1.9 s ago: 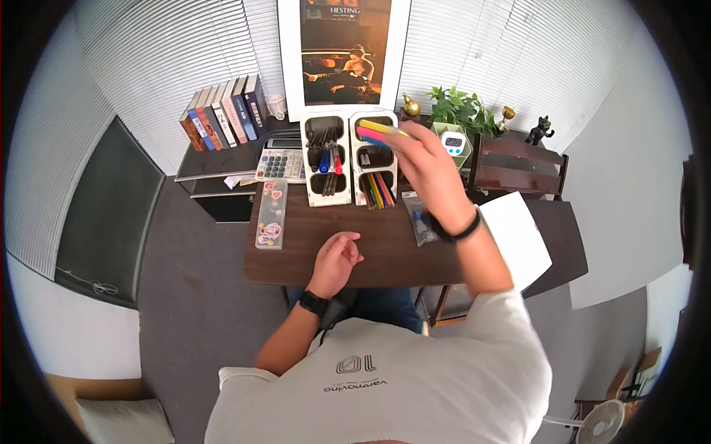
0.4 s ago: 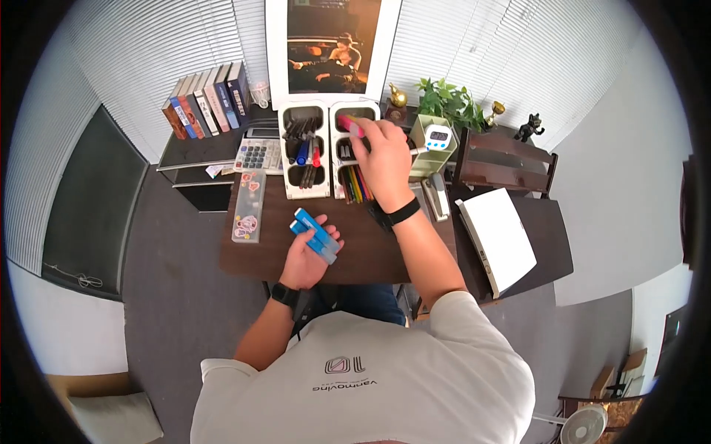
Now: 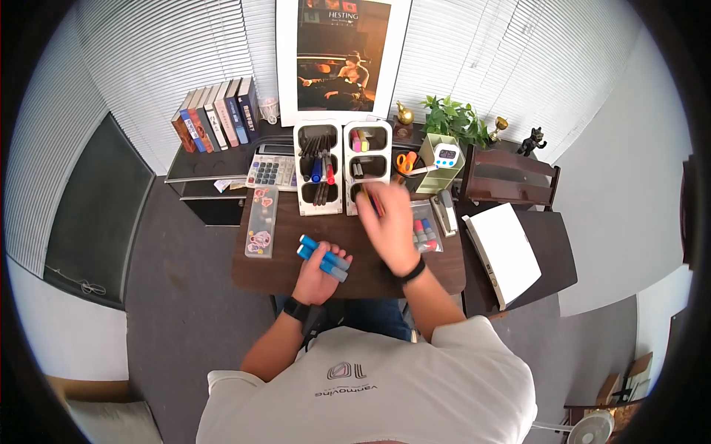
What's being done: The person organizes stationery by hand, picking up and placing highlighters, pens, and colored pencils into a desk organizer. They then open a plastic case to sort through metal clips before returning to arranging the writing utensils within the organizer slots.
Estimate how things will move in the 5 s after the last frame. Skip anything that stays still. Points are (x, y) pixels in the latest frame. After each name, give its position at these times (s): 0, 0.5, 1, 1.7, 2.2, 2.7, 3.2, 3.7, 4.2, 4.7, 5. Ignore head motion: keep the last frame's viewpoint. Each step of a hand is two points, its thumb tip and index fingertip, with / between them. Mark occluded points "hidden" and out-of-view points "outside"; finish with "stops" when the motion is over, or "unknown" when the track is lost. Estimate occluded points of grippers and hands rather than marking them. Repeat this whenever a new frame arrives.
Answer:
pair of blue highlighters: (323, 259) (326, 254) (330, 256) (327, 261) (340, 253) (344, 253) (383, 146) (373, 142) stops
bunch of black pens: (318, 143) (318, 143) (318, 143) (318, 143) (318, 143) (318, 143) (318, 143) (318, 143) (311, 150) (316, 249) (304, 245)
left hand: (322, 244)/(330, 244) (318, 240)/(336, 231) (302, 240)/(328, 229) (304, 241)/(335, 237) (325, 241)/(327, 229) (327, 242)/(325, 227) (302, 239)/(312, 230) (299, 236)/(310, 228) (300, 238)/(311, 229) (323, 239)/(333, 240) (327, 239)/(321, 246)
right hand: (362, 200)/(368, 187) (342, 279)/(347, 262) (359, 268)/(359, 257) (349, 275)/(344, 264) (356, 270)/(359, 247) (361, 267)/(362, 248) (381, 154)/(396, 143) (335, 139)/(327, 139) (309, 132)/(294, 144) (328, 292)/(323, 291) (346, 276)/(342, 273)

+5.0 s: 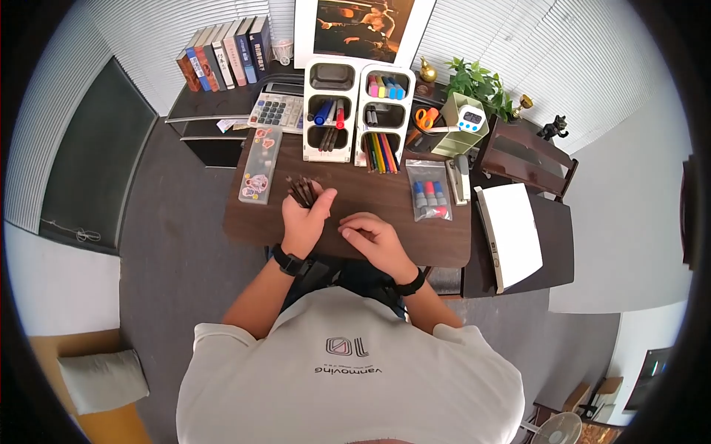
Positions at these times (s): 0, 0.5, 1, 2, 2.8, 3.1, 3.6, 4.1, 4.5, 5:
bunch of black pens: (303, 193) (310, 200) (310, 209) (312, 203) (302, 203) (299, 203) (300, 202) (300, 206) stops
left hand: (329, 189)/(323, 196) (315, 187)/(324, 188) (319, 209)/(322, 194) (307, 192)/(312, 184) (288, 192)/(309, 183) (289, 193)/(308, 183) (302, 196)/(311, 190) stops
right hand: (346, 233)/(342, 229) (345, 240)/(341, 225) (329, 237)/(326, 222) (346, 220)/(339, 206) (316, 100)/(317, 87) (317, 117)/(323, 95) (331, 224)/(334, 209) (335, 220)/(335, 206) (358, 144)/(370, 120) (342, 126)/(344, 93)

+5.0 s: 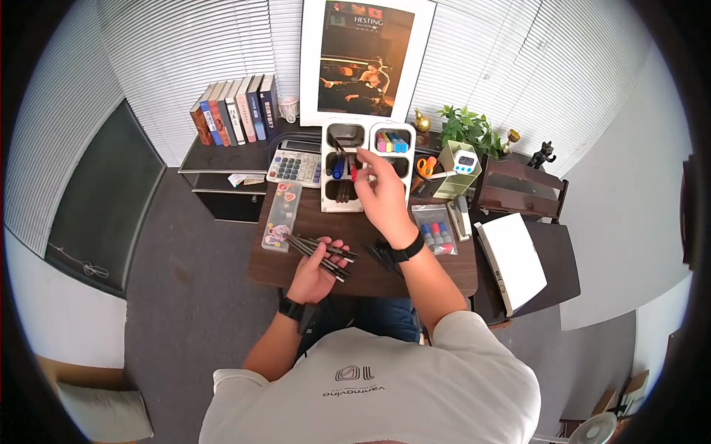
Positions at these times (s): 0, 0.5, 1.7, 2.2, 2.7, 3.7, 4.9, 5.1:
left hand: (320, 244)/(329, 240) (322, 245)/(329, 236) (321, 242)/(332, 236) (316, 241)/(331, 235) (323, 240)/(345, 232) (312, 240)/(336, 234) (317, 239)/(348, 237) (323, 240)/(354, 236)
right hand: (360, 179)/(361, 150) (347, 258)/(345, 247) (342, 159)/(339, 147) (334, 165)/(337, 151) (358, 270)/(359, 258) (366, 158)/(359, 146) (354, 275)/(349, 263) (365, 258)/(360, 247)

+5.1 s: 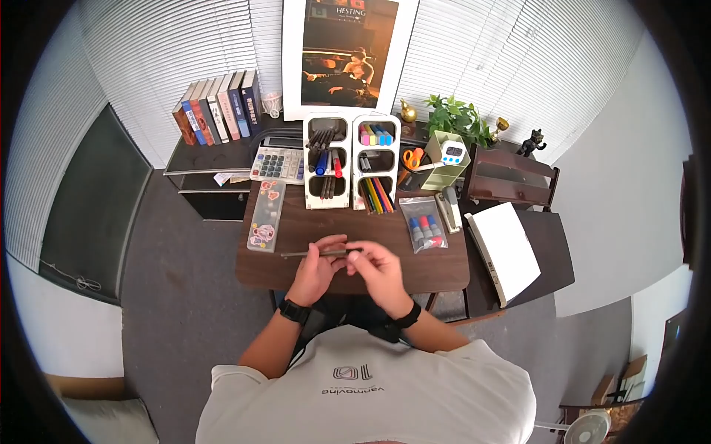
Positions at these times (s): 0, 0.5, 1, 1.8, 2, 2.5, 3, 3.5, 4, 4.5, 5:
bunch of black pens: (322, 254) (324, 140) stops
red and white marker: (337, 164) (337, 164) (329, 192) (317, 237) (326, 244) (382, 253) (391, 255) (379, 244) (356, 235) (331, 180) (315, 166)
blue marker: (321, 163) (321, 163) (320, 166) (304, 239) (304, 233) (355, 254) (343, 246) (341, 246) (336, 247) (297, 247) (293, 246)
black marker: hidden hidden hidden hidden (314, 245) (370, 251) (367, 243) (356, 239) (345, 236) (301, 228) (299, 231)
white marker with green end: hidden hidden hidden (307, 228) (310, 225) (374, 244) (362, 238) (355, 238) (343, 242) (300, 237) (297, 238)
left hand: (309, 240)/(341, 233) (315, 240)/(334, 235) (317, 238)/(336, 234) (315, 233)/(334, 233) (345, 239)/(331, 240) (372, 259)/(365, 244) (360, 251)/(356, 244) (355, 253)/(350, 241) (356, 256)/(353, 241) (311, 242)/(312, 230) (297, 235)/(309, 232)
right hand: (353, 256)/(347, 245) (340, 149)/(339, 137) (334, 188)/(320, 167) (335, 281)/(327, 269) (361, 271)/(363, 258) (365, 263)/(369, 244) (381, 253)/(378, 243) (378, 251)/(382, 226) (362, 259)/(365, 237) (338, 196)/(340, 179) (314, 211)/(324, 188)

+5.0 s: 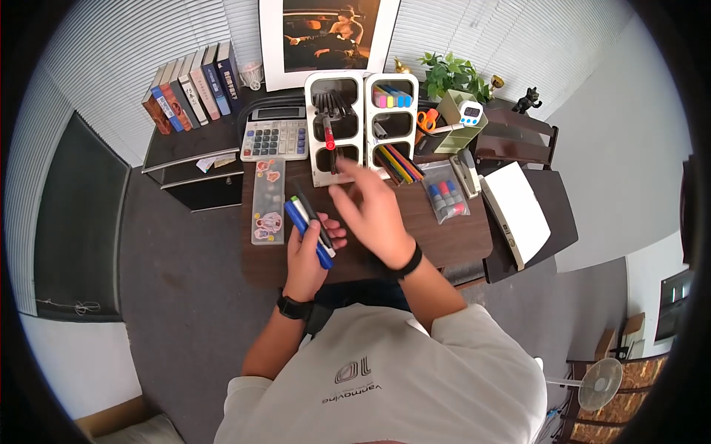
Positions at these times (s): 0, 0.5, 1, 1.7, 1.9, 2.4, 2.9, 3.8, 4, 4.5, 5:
blue marker: (308, 234) (315, 234) (309, 230) (309, 229) (312, 225) (310, 226) (306, 223) (347, 132) stops
black marker: (312, 216) (340, 223) (332, 137) stops
white marker with green end: (312, 225) (321, 227) (316, 227) (356, 201) (361, 138) (333, 123) (337, 131) stops
bunch of tan and green pens: (336, 161) (336, 161) (336, 161) (336, 161) (336, 161) (336, 161) (336, 161) (336, 161) (335, 158) (334, 221) (341, 214)
left hand: (312, 221)/(324, 215) (322, 221)/(333, 210) (310, 217)/(319, 203) (300, 217)/(315, 202) (305, 219)/(313, 200) (307, 221)/(312, 201) (298, 220)/(309, 204) (311, 222)/(322, 205) (310, 222)/(323, 206) (341, 224)/(347, 211) (344, 211)/(353, 211)
right hand: (334, 192)/(342, 163) (356, 239)/(354, 220) (335, 157)/(336, 134) (374, 213)/(374, 200) (371, 157)/(375, 142) (329, 149)/(328, 129) (329, 245)/(327, 219) (344, 185)/(339, 166) (337, 176)/(332, 163) (360, 237)/(360, 223) (372, 241)/(375, 219)

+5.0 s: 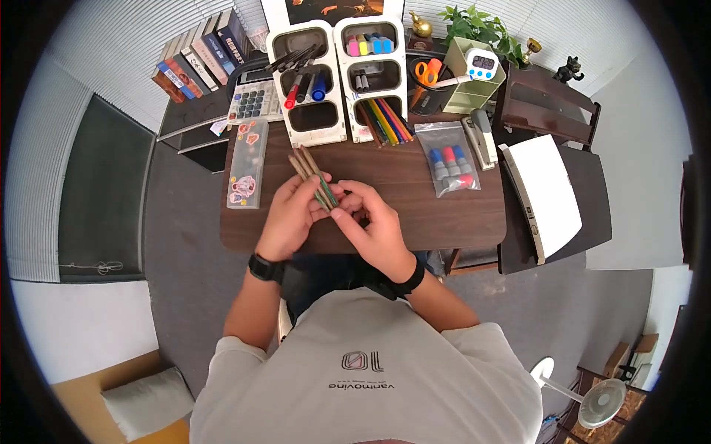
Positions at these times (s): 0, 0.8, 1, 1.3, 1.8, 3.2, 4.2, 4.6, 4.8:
bunch of tan and green pens: (314, 179) (310, 120) stops
bunch of colored pencils: (384, 122) (384, 122) (393, 123) (386, 141) (397, 185) (332, 189) (329, 196) stops
dark blue and green pencils: hidden hidden hidden hidden hidden (356, 184) (388, 144) (372, 118) (376, 130)
left hand: (313, 176)/(327, 176) (360, 124)/(390, 141) (389, 110)/(413, 123) (395, 157)/(403, 161) (381, 221)/(378, 205) (319, 177)/(329, 159) stops
right hand: (338, 212)/(342, 186) (410, 191)/(403, 176) (438, 206)/(428, 187) (435, 203)/(426, 181) (378, 196)/(379, 173) (373, 200)/(375, 185) (396, 176)/(391, 155) (381, 146)/(369, 131) (386, 149)/(373, 121)

